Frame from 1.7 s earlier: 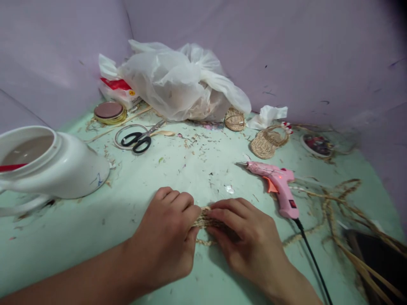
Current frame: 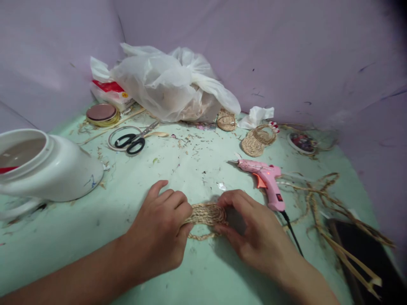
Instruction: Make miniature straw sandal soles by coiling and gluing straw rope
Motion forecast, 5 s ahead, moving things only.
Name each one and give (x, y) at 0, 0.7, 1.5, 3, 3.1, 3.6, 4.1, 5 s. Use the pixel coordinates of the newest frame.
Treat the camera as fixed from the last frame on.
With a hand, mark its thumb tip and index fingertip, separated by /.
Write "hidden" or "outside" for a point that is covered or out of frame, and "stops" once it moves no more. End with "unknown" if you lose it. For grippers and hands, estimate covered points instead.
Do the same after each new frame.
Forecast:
coiled oval straw sole: (202, 213) (203, 213) (198, 214) (200, 222) (200, 223) (192, 202) (195, 203) (194, 208)
braided straw rope: (203, 236) (203, 236) (203, 236) hidden hidden (208, 227) (193, 230) (193, 230)
left hand: (188, 221)/(187, 225) (185, 221)/(188, 221) (188, 222)/(191, 217) (183, 241)/(193, 219) (180, 242)/(192, 220) (177, 200)/(178, 214) (183, 216)/(190, 212) (183, 210)/(188, 214)
right hand: (222, 221)/(218, 211) (222, 223)/(219, 218) (211, 221)/(204, 205) (224, 235)/(213, 207) (224, 234)/(214, 206) (231, 213)/(229, 201) (214, 206)/(204, 209) (208, 214)/(200, 206)

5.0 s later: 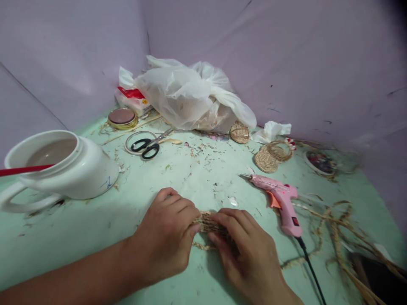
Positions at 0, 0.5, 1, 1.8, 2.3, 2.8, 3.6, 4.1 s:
left hand: (194, 223)/(199, 227) (197, 230)/(202, 224) (199, 230)/(200, 233) (195, 230)/(200, 230) (196, 235)/(198, 237) (197, 233)/(195, 236) stops
right hand: (220, 230)/(212, 221) (219, 231)/(211, 227) (218, 234)/(208, 232) (216, 242)/(203, 242) (213, 235)/(208, 250) (212, 232)/(210, 245) (214, 226)/(210, 227) (214, 225)/(216, 204)

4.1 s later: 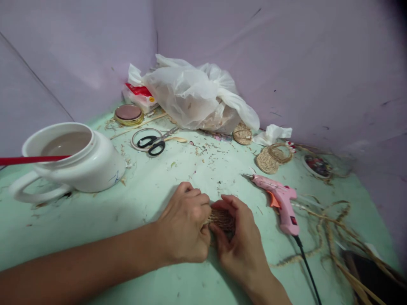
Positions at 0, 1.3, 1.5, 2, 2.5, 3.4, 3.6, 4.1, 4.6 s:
right hand: (219, 221)/(221, 201) (220, 222)/(213, 222) (221, 222)/(217, 219) (217, 224)/(206, 216) (238, 225)/(232, 219) (239, 217)/(235, 211) (228, 221)/(219, 221) (226, 224)/(212, 225) (226, 222)/(214, 224)

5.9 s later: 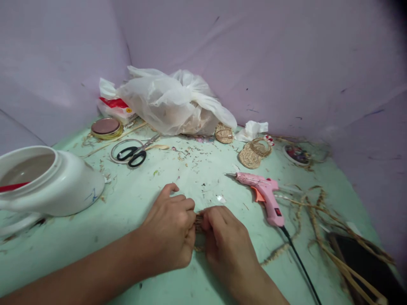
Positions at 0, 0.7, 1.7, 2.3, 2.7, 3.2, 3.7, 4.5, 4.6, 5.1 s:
coiled oval straw sole: (198, 223) (202, 227) (201, 231) (199, 224) (204, 223) (189, 240) (189, 240) (198, 235) (198, 242) (185, 242)
braided straw rope: (199, 249) (199, 249) (199, 249) (199, 249) (213, 244) (215, 249) (215, 255) (209, 277) stops
left hand: (190, 228)/(187, 237) (189, 226)/(188, 236) (193, 229)/(186, 244) (190, 232)/(189, 237) (193, 228)/(187, 238) (182, 200)/(181, 210) unknown
right hand: (215, 230)/(206, 236) (217, 226)/(212, 233) (217, 230)/(206, 226) (211, 230)/(208, 231) (226, 238)/(227, 232) (227, 235)/(220, 221) (230, 241)/(220, 229) (222, 257)/(199, 238) (236, 254)/(216, 233) (223, 247)/(203, 226)

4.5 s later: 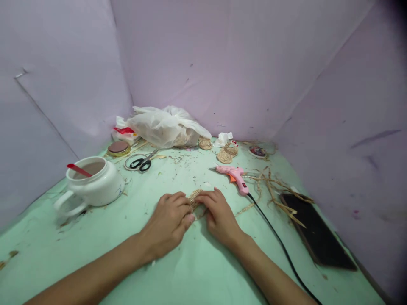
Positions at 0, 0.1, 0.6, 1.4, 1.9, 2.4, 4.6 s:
coiled oval straw sole: (194, 201) (194, 202) (186, 210) (192, 208) (177, 185) stops
pink hot glue gun: (235, 174) (235, 174) (235, 174) (231, 173) (245, 171) (221, 198) (220, 198)
left hand: (192, 217)/(196, 220) (190, 214)/(193, 223) (174, 198)/(179, 194) (185, 210)/(185, 197) (174, 195)/(169, 188) stops
right hand: (211, 213)/(195, 202) (218, 207)/(204, 194) (211, 208)/(197, 196) (233, 177)/(235, 176) (237, 186)/(234, 177) (224, 207)/(214, 213) (221, 209)/(221, 216)

